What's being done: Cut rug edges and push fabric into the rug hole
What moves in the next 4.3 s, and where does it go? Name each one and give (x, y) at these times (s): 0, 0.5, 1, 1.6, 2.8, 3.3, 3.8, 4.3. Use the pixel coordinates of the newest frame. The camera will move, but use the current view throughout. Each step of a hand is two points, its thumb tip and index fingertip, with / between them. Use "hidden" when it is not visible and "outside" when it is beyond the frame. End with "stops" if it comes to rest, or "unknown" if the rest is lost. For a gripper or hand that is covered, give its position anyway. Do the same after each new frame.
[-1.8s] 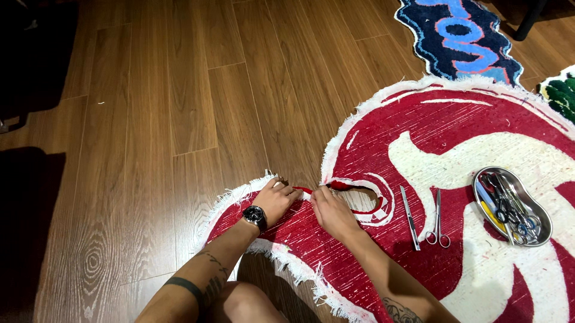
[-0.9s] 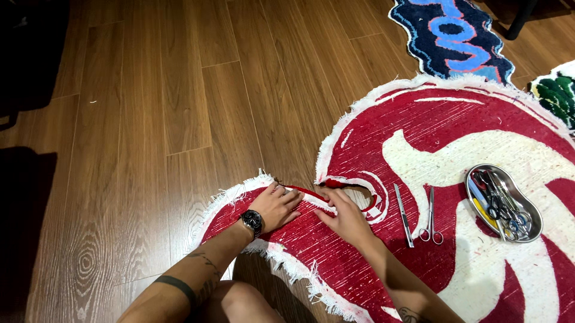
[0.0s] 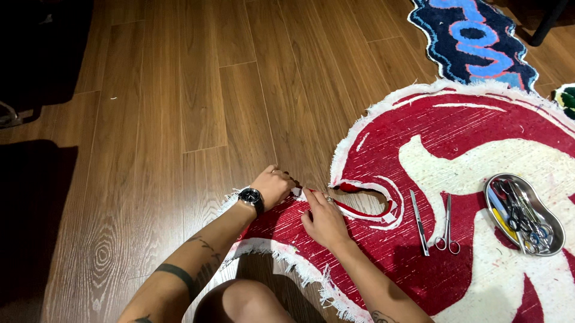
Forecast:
left hand: (288, 191)/(289, 189) (284, 205)/(289, 195) (290, 204)/(291, 190) (289, 206)/(294, 196) (287, 208)/(286, 201) (278, 198)/(275, 194) (271, 195)/(271, 194) (276, 212)/(272, 198)
right hand: (306, 215)/(304, 191) (298, 213)/(296, 194) (299, 211)/(303, 190) (303, 210)/(301, 197) (285, 218)/(292, 194) (283, 219)/(292, 194) (281, 220)/(287, 191) (282, 222)/(279, 194)

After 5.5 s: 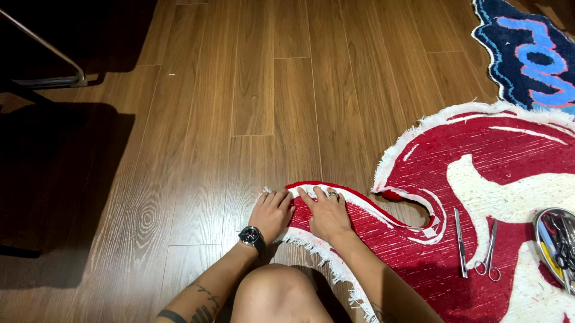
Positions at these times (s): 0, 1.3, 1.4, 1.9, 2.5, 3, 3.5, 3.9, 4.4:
left hand: (294, 207)/(292, 197) (275, 228)/(278, 204) (284, 219)/(278, 205) (284, 216)/(279, 203) (285, 219)/(284, 197) (284, 221)/(286, 201) (281, 217)/(283, 200) (268, 210)/(262, 194) (269, 214)/(272, 211)
right hand: (314, 219)/(301, 192) (299, 223)/(288, 195) (299, 223)/(288, 195) (296, 223)/(284, 197) (298, 224)/(288, 196) (299, 223)/(290, 193) (292, 233)/(284, 211) (276, 219)/(274, 191) (282, 213)/(275, 208)

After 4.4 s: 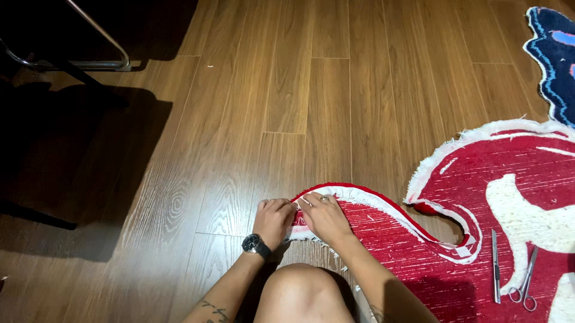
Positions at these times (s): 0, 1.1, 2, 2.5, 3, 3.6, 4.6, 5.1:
left hand: (293, 211)/(296, 208) (295, 226)/(295, 215) (281, 218)/(280, 214) (277, 225)/(278, 224) (275, 231)/(277, 227) (277, 232)/(281, 220) (289, 217)/(281, 207) (285, 217)/(282, 213)
right hand: (306, 211)/(299, 206) (303, 221)/(296, 212) (304, 217)/(290, 206) (306, 218)/(288, 211) (302, 218)/(285, 214) (302, 222)/(288, 217) (293, 216)/(288, 215) (290, 214)/(287, 211)

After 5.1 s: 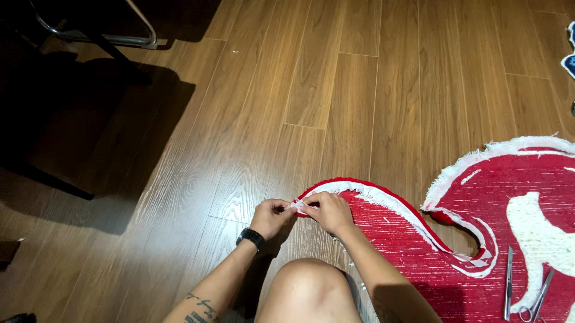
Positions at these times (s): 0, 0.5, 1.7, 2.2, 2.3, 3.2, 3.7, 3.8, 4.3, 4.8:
left hand: (297, 211)/(294, 206) (291, 210)/(288, 210) (296, 210)/(291, 203) (301, 202)/(298, 194) (302, 200)/(298, 193) (301, 201)/(294, 194) (302, 202)/(298, 203) (302, 203)/(300, 202) (310, 209)/(309, 203) (310, 219)/(307, 201)
right hand: (303, 209)/(300, 205) (304, 209)/(302, 205) (305, 206)/(302, 203) (312, 200)/(310, 196) (313, 198)/(311, 195) (312, 200)/(309, 196) (313, 200)/(310, 197) (313, 201)/(310, 197) (316, 200)/(311, 196) (320, 201)/(309, 192)

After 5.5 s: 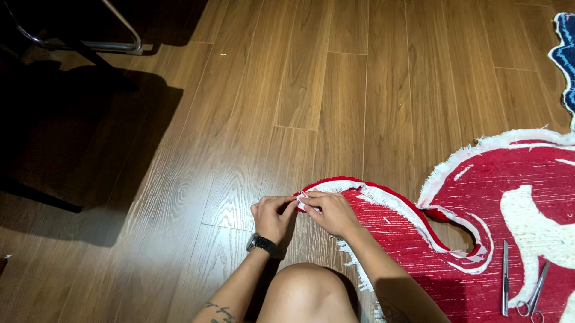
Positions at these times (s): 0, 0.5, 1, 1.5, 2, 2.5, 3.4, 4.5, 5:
left hand: (298, 203)/(297, 200) (296, 208)/(296, 198) (295, 207)/(294, 202) (292, 207)/(292, 202) (294, 212)/(295, 206) (297, 205)/(294, 207) (320, 241)/(311, 205) (327, 230)/(319, 195) (327, 205)/(321, 190)
right hand: (307, 209)/(301, 202) (306, 209)/(301, 200) (305, 211)/(294, 197) (305, 215)/(296, 207) (305, 214)/(296, 206) (306, 217)/(300, 203) (319, 209)/(322, 206) (323, 216)/(335, 209) (342, 208)/(343, 208)

